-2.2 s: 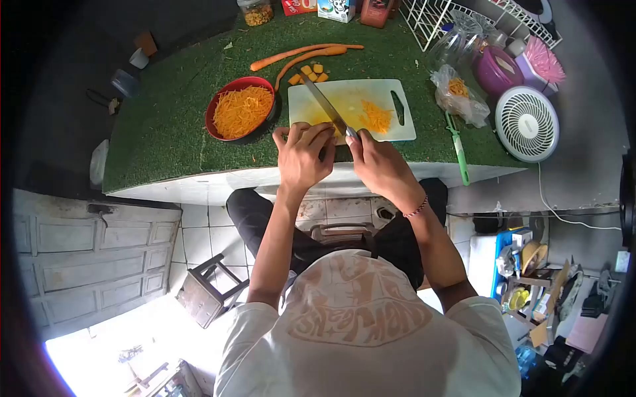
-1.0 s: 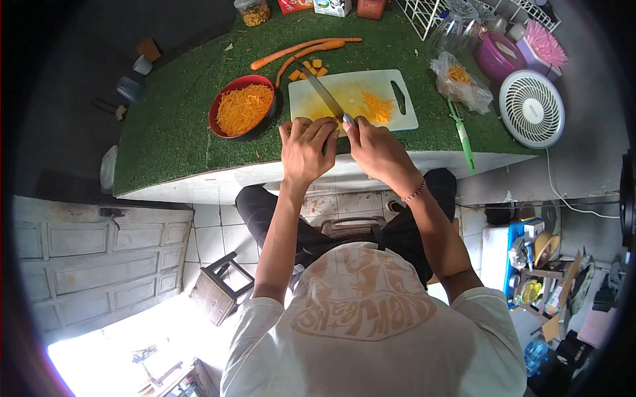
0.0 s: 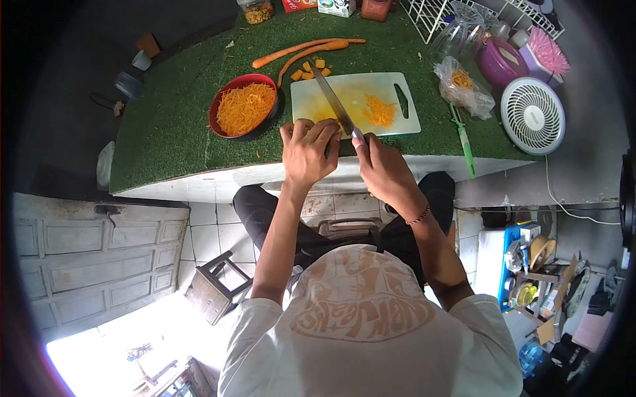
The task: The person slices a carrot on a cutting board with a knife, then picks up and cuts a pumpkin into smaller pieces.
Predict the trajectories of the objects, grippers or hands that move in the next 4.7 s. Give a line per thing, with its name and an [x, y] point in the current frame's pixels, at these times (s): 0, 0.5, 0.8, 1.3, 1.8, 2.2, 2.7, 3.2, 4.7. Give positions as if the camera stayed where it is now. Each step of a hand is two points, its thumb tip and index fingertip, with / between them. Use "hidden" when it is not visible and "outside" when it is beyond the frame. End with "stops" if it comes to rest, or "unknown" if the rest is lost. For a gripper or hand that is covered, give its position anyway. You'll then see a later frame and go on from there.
large steel kitchen knife: [344, 117] [349, 113] [345, 121] [369, 111] [354, 123] [346, 125] [361, 124] [352, 124] [349, 121]
stack of carrot slices: [338, 125] [338, 125] [337, 130] [323, 120] [324, 119] [324, 122] [330, 120] [334, 124] [333, 129]
left hand: [334, 135]/[335, 128] [335, 136]/[335, 129] [333, 136]/[333, 131] [321, 124]/[320, 115] [320, 122]/[320, 114] [320, 123]/[313, 119] [332, 116]/[331, 112] [332, 129]/[333, 123] [332, 135]/[334, 123]
right hand: [353, 146]/[365, 150] [363, 125]/[368, 148] [357, 136]/[362, 156] [380, 132]/[385, 143] [363, 149]/[372, 146] [357, 157]/[367, 145] [365, 145]/[370, 145] [364, 141]/[368, 136] [362, 135]/[366, 147]

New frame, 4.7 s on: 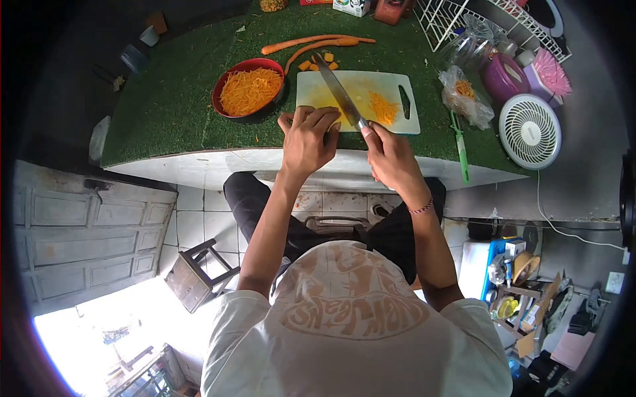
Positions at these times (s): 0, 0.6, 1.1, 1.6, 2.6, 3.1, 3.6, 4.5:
large steel kitchen knife: [353, 114] [341, 102] [348, 115] [344, 103] [364, 117] [356, 119] stops
stack of carrot slices: [336, 121] [339, 120] [338, 120] [338, 119] [329, 120] [322, 113] [333, 112] [339, 118]
left hand: [334, 127]/[337, 115] [334, 126]/[338, 116] [334, 127]/[336, 115] [334, 127]/[336, 115] [333, 126]/[331, 108] [323, 118]/[321, 106] [328, 116]/[329, 105] [342, 132]/[344, 120]
right hand: [364, 129]/[366, 142] [349, 118]/[355, 123] [360, 133]/[365, 138] [354, 122]/[356, 128] [377, 131]/[373, 144] [366, 132]/[366, 144] [369, 136]/[370, 146] [371, 136]/[373, 140]

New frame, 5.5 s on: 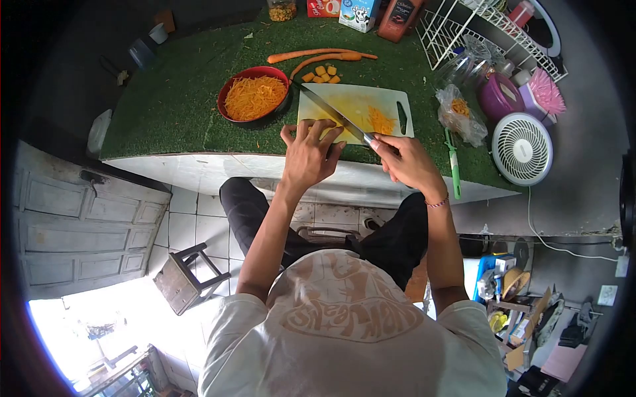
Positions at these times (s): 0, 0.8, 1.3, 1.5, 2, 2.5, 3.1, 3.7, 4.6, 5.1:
large steel kitchen knife: [356, 130] [356, 128] [356, 128] [355, 124] [355, 126] [352, 119] [363, 127] [355, 128] [343, 131] [343, 125]
stack of carrot slices: [332, 128] [332, 130] [332, 129] [332, 129] [332, 130] [332, 130] [314, 135] [329, 131] stops
right hand: [372, 143]/[370, 144] [373, 141]/[371, 140] [372, 139]/[370, 140] [372, 133]/[368, 137] [373, 135]/[372, 145] [367, 127]/[368, 141] [377, 136]/[374, 145] [368, 141]/[364, 151] [357, 148]/[364, 156] [354, 140]/[355, 153]

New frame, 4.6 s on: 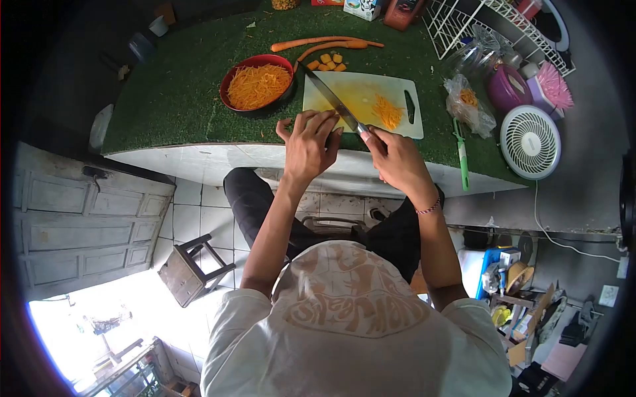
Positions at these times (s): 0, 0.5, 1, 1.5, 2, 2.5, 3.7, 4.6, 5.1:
large steel kitchen knife: [350, 119] [350, 114] [345, 117] [350, 113] [345, 115] [339, 105] [377, 108] [372, 118] [382, 112]
left hand: [337, 132]/[336, 119] [336, 131]/[335, 118] [337, 132]/[336, 119] [337, 131]/[334, 120] [337, 132]/[335, 120] [338, 132]/[335, 121] [371, 137]/[375, 107] [389, 142]/[387, 116] [381, 118]/[372, 88]
right hand: [365, 137]/[372, 145] [361, 129]/[362, 142] [356, 135]/[363, 141] [362, 129]/[364, 146] [357, 136]/[362, 143] [349, 121]/[357, 128] [388, 142]/[393, 126] [380, 153]/[387, 142] [382, 152]/[390, 131]

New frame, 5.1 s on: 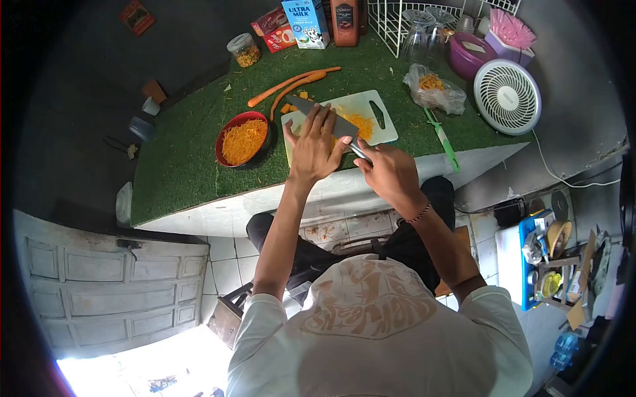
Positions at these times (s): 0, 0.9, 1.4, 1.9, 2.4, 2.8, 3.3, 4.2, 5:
large steel kitchen knife: [346, 130] [389, 127] [391, 130] [374, 155] [306, 139] [264, 127] [251, 134] [248, 126] [375, 162]
left hand: [347, 135]/[334, 112] [333, 112]/[337, 107] [342, 105]/[341, 101] [376, 113]/[357, 100] [298, 93]/[280, 76] [208, 121]/[213, 113] [254, 132]/[235, 119] [244, 153]/[220, 130] [309, 129]/[313, 113]
right hand: [358, 164]/[359, 144] [405, 140]/[399, 150] [406, 142]/[400, 156] [377, 151]/[373, 165] [308, 132]/[305, 147] [272, 138]/[283, 148] [260, 142]/[264, 157] [260, 136]/[257, 149] [377, 185]/[379, 180]

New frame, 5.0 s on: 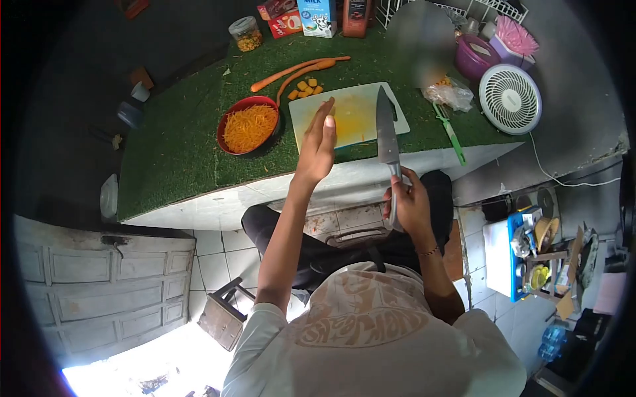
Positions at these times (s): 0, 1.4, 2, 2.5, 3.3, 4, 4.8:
large steel kitchen knife: [390, 154] [364, 136] [272, 136] [276, 126] [268, 131] [327, 112] [413, 104]
left hand: [330, 116]/[329, 100] [380, 74]/[374, 70] [226, 82]/[208, 75] [226, 91]/[215, 83] [149, 130]/[183, 93] [176, 96]/[195, 80] [303, 95]/[295, 95]
right hand: [392, 176]/[391, 171] [366, 147]/[361, 147] [281, 155]/[283, 149] [286, 156]/[289, 143] [291, 173]/[273, 144] [336, 155]/[340, 123] [413, 135]/[422, 114]

